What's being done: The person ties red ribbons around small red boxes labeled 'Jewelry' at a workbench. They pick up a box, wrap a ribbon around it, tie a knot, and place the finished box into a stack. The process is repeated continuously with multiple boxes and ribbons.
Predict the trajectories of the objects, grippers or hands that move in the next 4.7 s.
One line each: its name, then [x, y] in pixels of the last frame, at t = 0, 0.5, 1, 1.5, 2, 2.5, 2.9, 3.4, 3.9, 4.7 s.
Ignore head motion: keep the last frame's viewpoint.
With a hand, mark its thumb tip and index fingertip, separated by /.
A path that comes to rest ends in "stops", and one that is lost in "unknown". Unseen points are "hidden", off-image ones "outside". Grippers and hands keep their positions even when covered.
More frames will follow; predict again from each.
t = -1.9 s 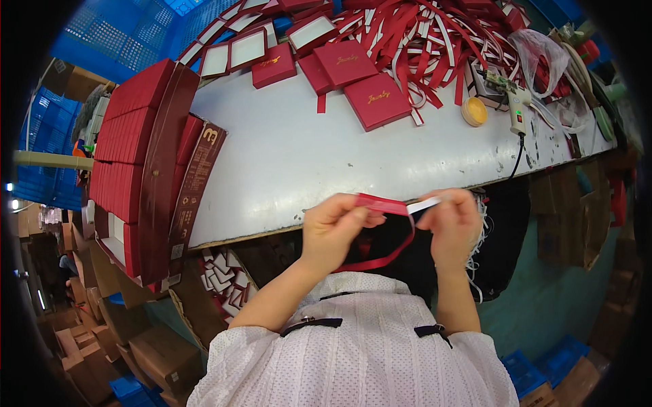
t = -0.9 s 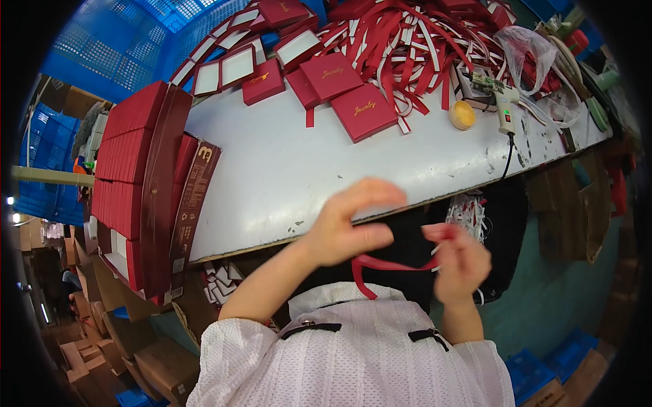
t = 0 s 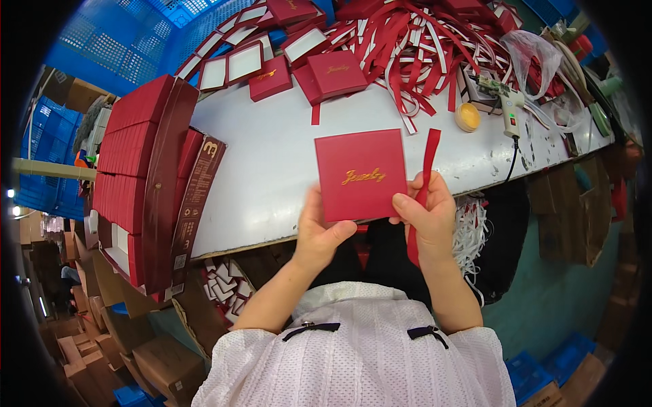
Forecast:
red Jewelry box lid: [362, 175] [355, 196] [360, 205] [350, 194] [332, 190] [340, 198] [356, 190] [357, 185] [341, 184] [344, 189]
red ribbon strip: [421, 198] [394, 235] [398, 241] [390, 234] [380, 230] [404, 207] [386, 224] [374, 227] [370, 209] [360, 211]
left hand: [359, 226]/[332, 176] [325, 194]/[355, 182] [344, 219]/[359, 195] [351, 210]/[347, 187] [308, 202]/[309, 179] [277, 197]/[294, 188] [303, 209]/[339, 191] [317, 181]/[343, 168] [286, 176]/[316, 169] [308, 208]/[338, 184]
right hand: [397, 196]/[412, 184] [398, 238]/[405, 248] [401, 250]/[411, 257] [403, 240]/[406, 247] [418, 240]/[400, 217] [426, 205]/[412, 180] [402, 221]/[386, 201] [402, 235]/[387, 212] [415, 202]/[407, 189] [397, 208]/[386, 194]

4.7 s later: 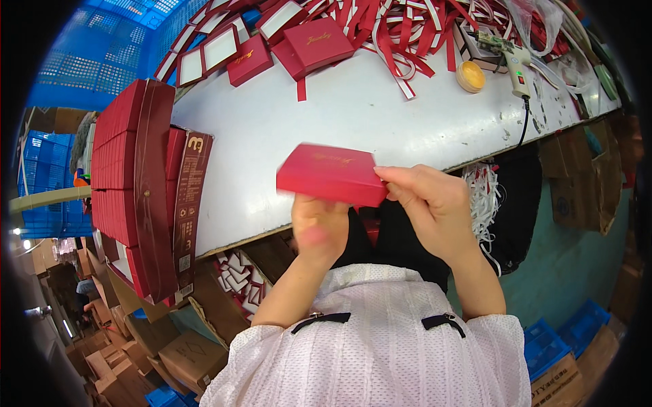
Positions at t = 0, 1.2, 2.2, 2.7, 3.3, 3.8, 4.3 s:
red Jewelry box lid: [331, 173] [340, 165] [363, 186] [353, 212] [143, 270] hidden hidden
red ribbon strip: [357, 194] [403, 185] [372, 199] [361, 220] hidden hidden hidden
red ribbon strip: hidden hidden hidden hidden [385, 75] [236, 179] [351, 186]
left hand: [295, 198]/[327, 165] [282, 172]/[312, 158] [312, 187]/[326, 151] [342, 216]/[335, 208] [130, 272]/[142, 276] [321, 243]/[318, 218] [337, 183]/[349, 184]
right hand: [399, 186]/[385, 171] [442, 174]/[448, 136] [386, 181]/[389, 161] [417, 91]/[436, 83] [400, 107]/[397, 103] [338, 245]/[317, 226] [390, 185]/[384, 168]

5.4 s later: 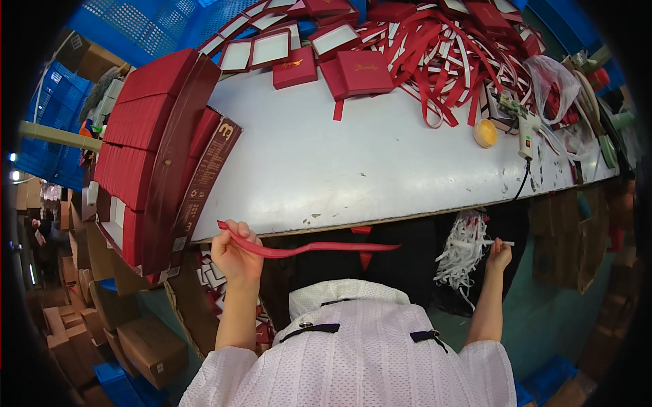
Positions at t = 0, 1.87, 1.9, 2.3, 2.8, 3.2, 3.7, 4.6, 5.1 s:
red Jewelry box lid: [365, 71] [375, 186] [378, 187] [387, 202] [375, 196] [373, 190] [370, 192] [381, 188] [380, 170]
red ribbon strip: [306, 247] [428, 215] [415, 228] [410, 239] [405, 234] [406, 217] [397, 221] [397, 209] [406, 207]
left hand: [227, 233]/[232, 228] [350, 194]/[370, 175] [347, 190]/[372, 175] [352, 197]/[384, 188] [378, 203]/[374, 183] [313, 177]/[338, 174] [336, 200]/[365, 178] [332, 183]/[369, 172] [362, 165]/[383, 162]
right hand: [501, 241]/[500, 238] [427, 220]/[423, 229] [422, 237]/[419, 248] [415, 250]/[424, 263] [416, 248]/[416, 262] [441, 223]/[437, 204] [423, 223]/[420, 204] [430, 209]/[429, 193] [421, 219]/[426, 197]

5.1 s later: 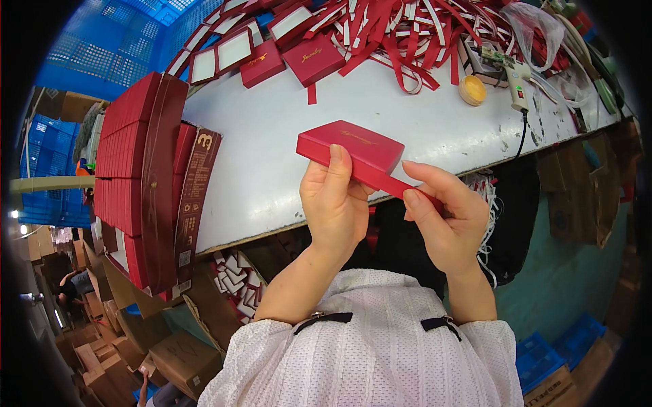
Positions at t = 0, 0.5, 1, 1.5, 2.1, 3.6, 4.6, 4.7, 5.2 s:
red Jewelry box lid: [350, 150] [356, 163] [362, 168] [366, 180] [359, 196] [123, 260] hidden hidden hidden
red ribbon strip: [387, 184] [381, 183] [382, 189] [397, 190] [386, 200] hidden hidden hidden hidden
red ribbon strip: hidden hidden hidden hidden hidden [349, 89] [387, 199] [368, 191] [416, 231]
white backing paper strip: hidden hidden hidden hidden hidden hidden [362, 176] [359, 176] [414, 193]
left hand: [331, 147]/[354, 140] [295, 160]/[324, 154] [299, 166]/[330, 157] [335, 161]/[371, 153] [334, 173]/[367, 162] [112, 276]/[119, 267] [335, 172]/[346, 174] [357, 183]/[369, 183] [363, 209]/[370, 207]
right hand: [408, 195]/[408, 169] [429, 171]/[427, 157] [424, 176]/[427, 150] [410, 194]/[425, 165] [396, 205]/[418, 154] [385, 111]/[386, 110] [409, 183]/[408, 164] [384, 191]/[381, 173] [431, 188]/[430, 187]

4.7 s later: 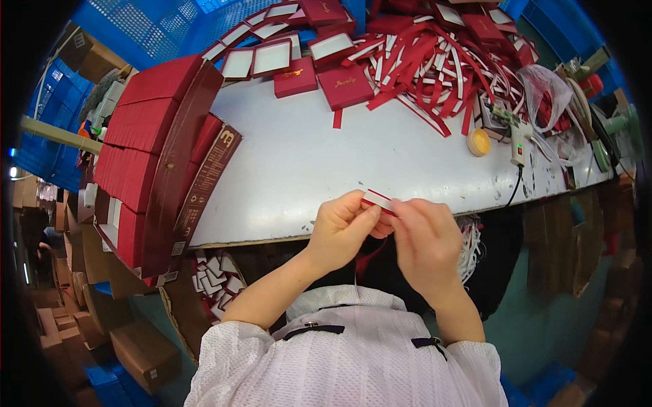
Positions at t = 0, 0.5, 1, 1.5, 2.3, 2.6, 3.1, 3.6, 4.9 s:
red Jewelry box lid: [345, 85] [345, 85] [345, 85] [345, 85] [374, 195] [365, 181] [368, 198] [366, 204] [357, 199]
red ribbon strip: [385, 216] [415, 257] [317, 273] [450, 228] [435, 196] [429, 195] [397, 243] [402, 251] [402, 226]
white backing paper strip: [380, 201] [419, 224] [493, 256] hidden hidden hidden hidden hidden hidden
left hand: [376, 207]/[386, 210] [372, 232]/[378, 231] [211, 249]/[214, 248] [403, 224]/[411, 201] [373, 231]/[354, 161] [360, 232]/[361, 192] [332, 193]/[368, 183] [357, 218]/[373, 197] [320, 199]/[345, 187]
right hand: [399, 218]/[402, 202] [434, 223]/[433, 221] [493, 257]/[498, 252] [435, 246]/[426, 247] [404, 222]/[420, 209] [404, 207]/[416, 202] [403, 253]/[413, 265] [407, 261]/[418, 272] [422, 224]/[420, 210]

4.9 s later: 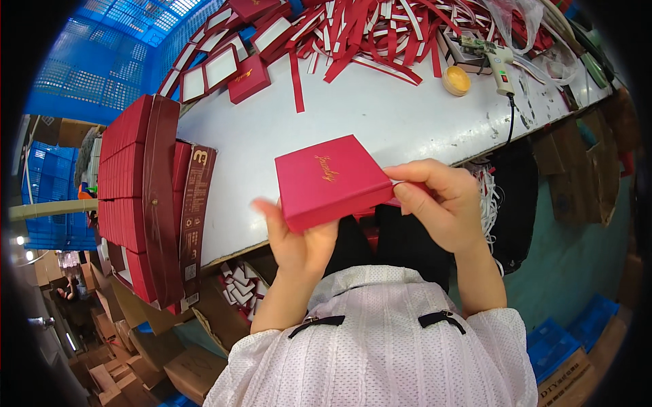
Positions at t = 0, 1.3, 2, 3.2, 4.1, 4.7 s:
red Jewelry box lid: [332, 179] [339, 179] [342, 173] [352, 195] [232, 257] [153, 276]
red ribbon strip: [372, 199] [361, 192] [363, 189] [381, 197] [265, 250] hidden
red ribbon strip: hidden hidden hidden hidden [391, 72] [355, 140]
left hand: [276, 195]/[296, 177] [265, 184]/[304, 170] [286, 171]/[310, 163] [323, 173]/[354, 163] [229, 255]/[238, 248] [132, 270]/[144, 272]
right hand: [398, 190]/[391, 176] [402, 180]/[393, 164] [408, 169]/[407, 156] [402, 181]/[399, 161] [414, 80]/[422, 85] [435, 125]/[434, 136]

